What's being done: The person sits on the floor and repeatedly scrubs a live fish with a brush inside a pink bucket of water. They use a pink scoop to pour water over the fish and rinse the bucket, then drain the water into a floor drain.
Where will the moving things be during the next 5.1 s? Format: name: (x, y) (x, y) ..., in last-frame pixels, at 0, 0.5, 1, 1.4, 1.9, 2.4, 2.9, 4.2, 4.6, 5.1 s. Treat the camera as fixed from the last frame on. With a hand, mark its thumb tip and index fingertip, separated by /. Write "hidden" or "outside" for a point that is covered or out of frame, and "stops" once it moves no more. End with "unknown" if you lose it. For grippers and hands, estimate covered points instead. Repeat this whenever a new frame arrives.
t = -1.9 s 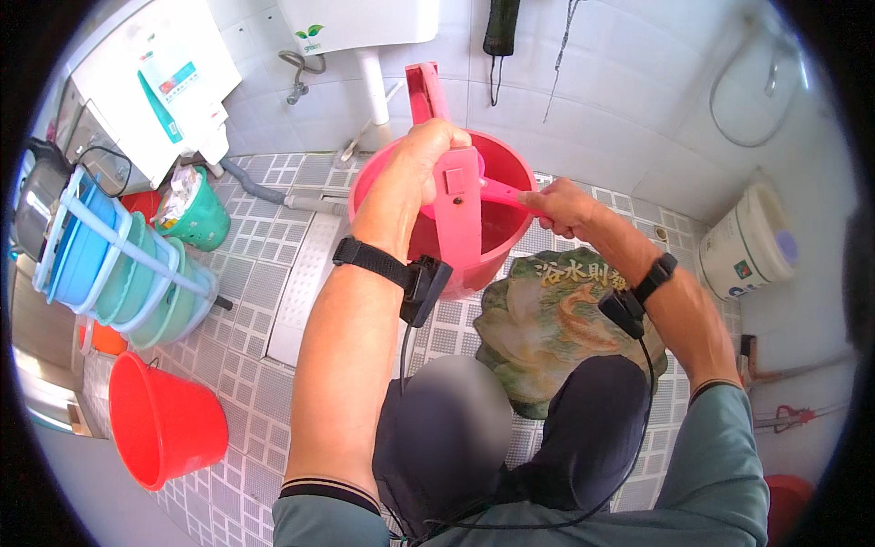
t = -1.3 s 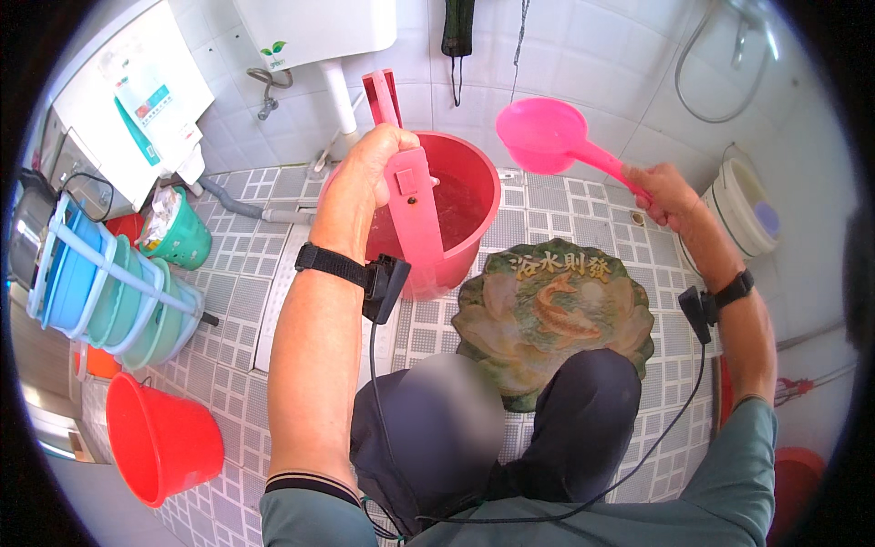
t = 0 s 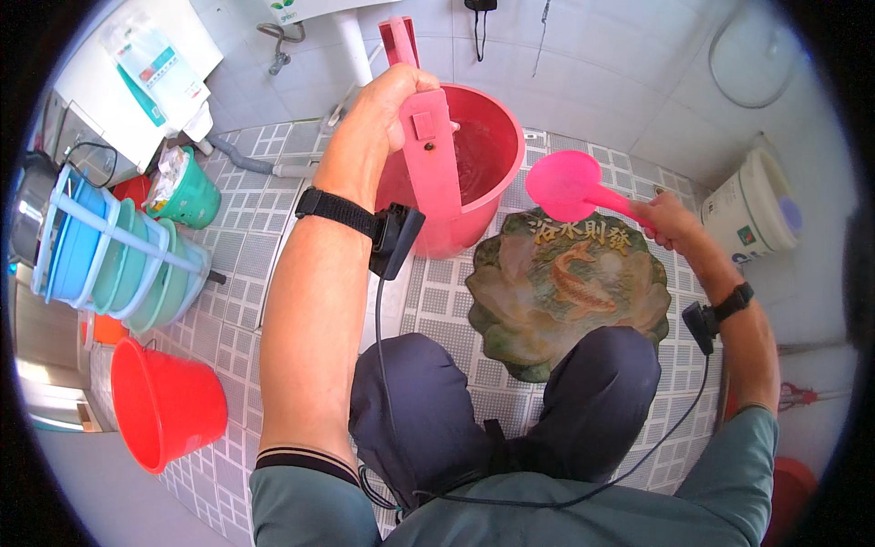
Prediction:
pink bucket with handle: (444, 171) (441, 172) (446, 176) (411, 167) (420, 154) (429, 169) (450, 164) (437, 202) (409, 235) (398, 239)
pink water scoop: (571, 187) (570, 176) (544, 238) (451, 289) (323, 182) (514, 262) (663, 267) (659, 293) stops
left hand: (436, 84)/(430, 87) (428, 74)/(423, 80) (423, 71)/(428, 84) (462, 71)/(457, 73) (471, 72)/(468, 71) (442, 74)/(437, 75) (418, 80)/(419, 79) (407, 99)/(406, 106) (300, 135)/(316, 132) (264, 165)/(283, 155)
right hand: (632, 201)/(648, 224) (665, 154)/(689, 182) (631, 263)/(646, 270) (511, 312)/(528, 326) (403, 226)/(396, 249) (605, 269)/(620, 261) (669, 321)/(666, 333) (518, 164)/(526, 173) (499, 167)/(515, 184) (453, 160)/(479, 184)

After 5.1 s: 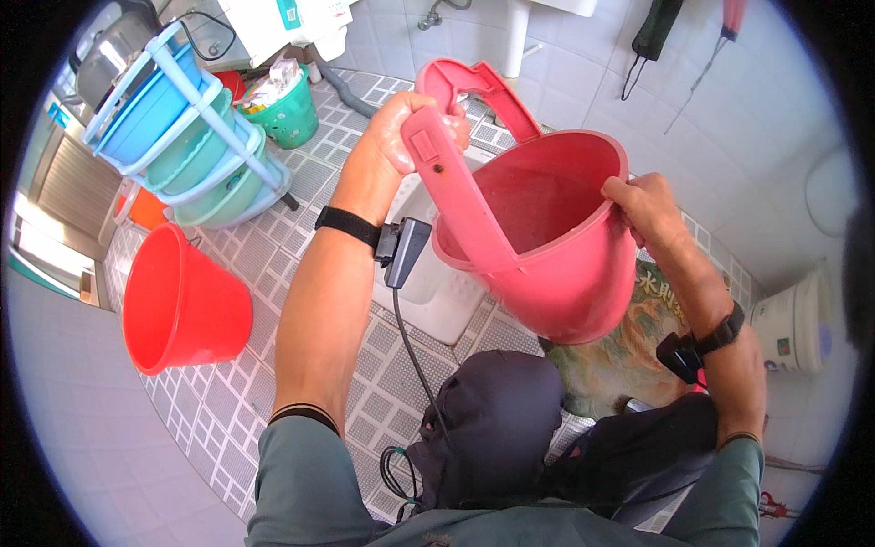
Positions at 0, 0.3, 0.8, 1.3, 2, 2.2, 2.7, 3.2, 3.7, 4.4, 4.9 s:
pink bucket with handle: (544, 232) (529, 226) (519, 224) (518, 224) (508, 223) (509, 220) (560, 219) (642, 218) (649, 219) (617, 220) (651, 211)
dark scrub brush: (636, 406) (636, 406) (636, 406) (636, 406) (636, 406) (636, 406) (636, 406) (636, 406) (636, 406) (638, 413) (718, 296)
left hand: (437, 103)/(456, 104) (406, 120)/(428, 114) (391, 124)/(414, 120) (371, 131)/(396, 130) (351, 153)/(375, 147) (348, 159)/(372, 152) (471, 107)/(486, 104) (645, 157)/(655, 141) (619, 155)/(628, 139) (600, 108)/(588, 107) (645, 144)/(633, 133)
right hand: (614, 183)/(624, 213) (589, 168)/(600, 195) (576, 161)/(589, 188) (556, 155)/(573, 180) (527, 154)/(547, 172) (521, 153)/(538, 172) (637, 185)/(639, 214) (659, 267)/(644, 284) (697, 364)/(695, 366) (642, 428)/(649, 403) (719, 325)/(719, 289)

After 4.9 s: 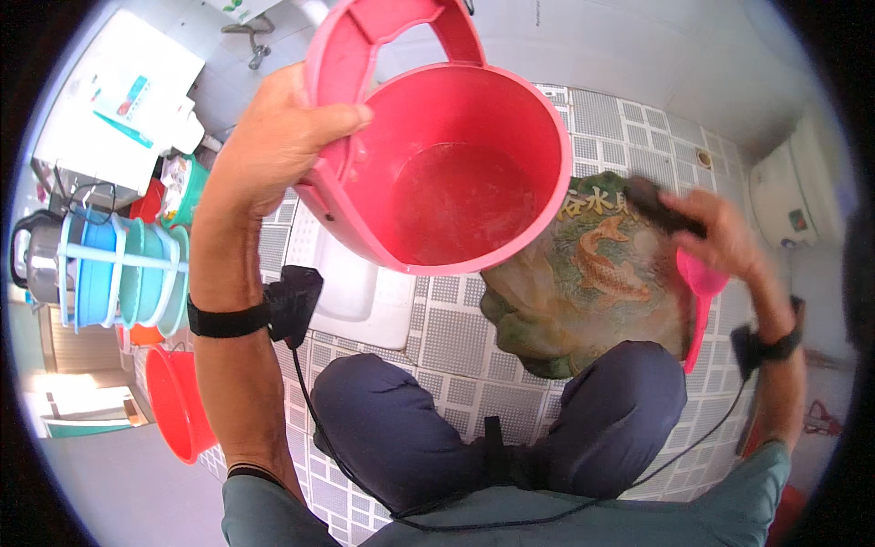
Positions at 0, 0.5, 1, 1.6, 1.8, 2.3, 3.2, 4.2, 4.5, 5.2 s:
pink bucket with handle: (448, 171) (403, 166) (409, 156) (429, 163) (431, 167) (425, 161) (399, 179) (416, 159) (416, 158) (410, 162)
dark scrub brush: (662, 208) (499, 151) hidden hidden hidden hidden hidden (451, 99) (425, 195) (439, 223)
left hand: (375, 101)/(372, 92) (433, 249)/(369, 176) (469, 253)/(423, 224) (473, 259)/(424, 225) (472, 259)/(435, 248) (473, 277)/(428, 254) (442, 291)/(399, 275) (463, 272)/(420, 260) (468, 267)/(423, 254) (472, 269)/(424, 250)
right hand: (685, 238)/(668, 191) (503, 139)/(499, 136) (470, 221)/(483, 230) (437, 215)/(438, 224) (527, 195)/(528, 191) (551, 192)/(549, 190) (441, 179)/(437, 183) (437, 92)/(421, 93) (409, 185)/(399, 193) (445, 215)/(434, 218)

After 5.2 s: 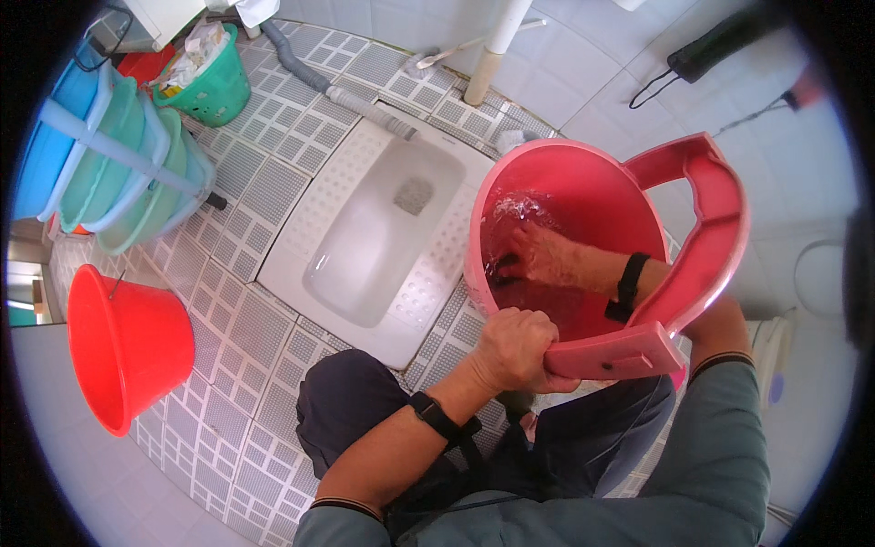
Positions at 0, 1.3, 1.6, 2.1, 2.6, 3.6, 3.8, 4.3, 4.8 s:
dark scrub brush: (503, 267) (523, 252) hidden hidden hidden hidden hidden (504, 232) (539, 215)
left hand: (575, 365)/(553, 337) (582, 363)/(556, 342) (582, 364)/(558, 342) (583, 364)/(559, 341) (584, 363)/(560, 339) (585, 361)/(563, 335) (588, 361)/(567, 335) (593, 361)/(567, 337) (585, 358)/(566, 336)
right hand: (522, 269)/(506, 264) (524, 258)/(521, 244) (574, 293)/(572, 278) (529, 255)/(524, 239) (569, 293)/(570, 286) (559, 301)/(564, 306) (528, 287)/(529, 297) (511, 191)/(500, 204) (540, 294)/(532, 294)

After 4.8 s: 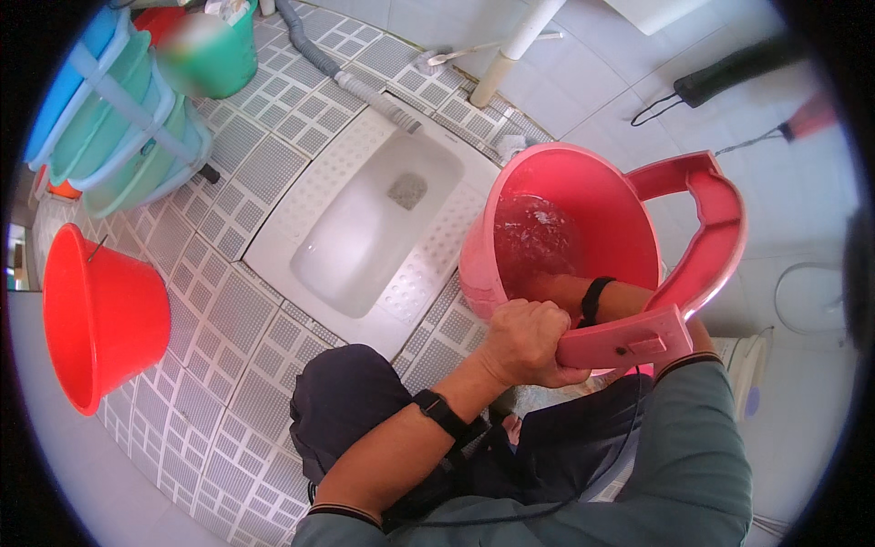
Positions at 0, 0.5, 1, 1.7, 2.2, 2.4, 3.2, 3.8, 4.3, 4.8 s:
dark scrub brush: (526, 217) (554, 206) (569, 189) (596, 158) (507, 258) (504, 247) (488, 207) (475, 243) (472, 247) (510, 224)
left hand: (577, 350)/(561, 326) (580, 355)/(561, 321) (584, 353)/(564, 322) (579, 353)/(557, 326) (582, 352)/(563, 326) (564, 351)/(534, 319) (551, 358)/(552, 324) stops
right hand: (523, 294)/(514, 294) (565, 214)/(560, 206) (525, 303)/(513, 280) (576, 176)/(607, 133) (523, 299)/(510, 232) (557, 354)/(520, 310) (498, 174)/(485, 191) (479, 256)/(492, 215) (477, 265)/(480, 234) (518, 241)/(530, 218)

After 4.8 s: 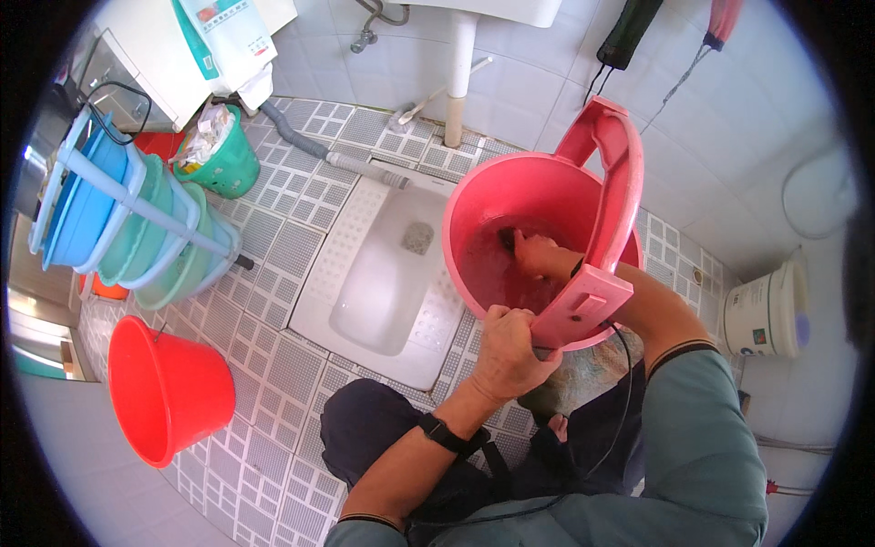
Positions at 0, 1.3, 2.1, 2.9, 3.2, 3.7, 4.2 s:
dark scrub brush: (510, 241) (475, 282) hidden (457, 261) (482, 214) hidden hidden
left hand: (551, 342)/(540, 317) (370, 218)/(393, 231) (325, 224)/(412, 182) (383, 216)/(457, 182) (412, 209)/(482, 189) (460, 210)/(414, 197) (453, 234)/(439, 237)
right hand: (520, 253)/(527, 229) (503, 298)/(475, 258) (525, 256)/(521, 247) (485, 285)/(454, 241) (500, 231)/(487, 191) (548, 261)/(547, 252) (571, 254)/(567, 245)

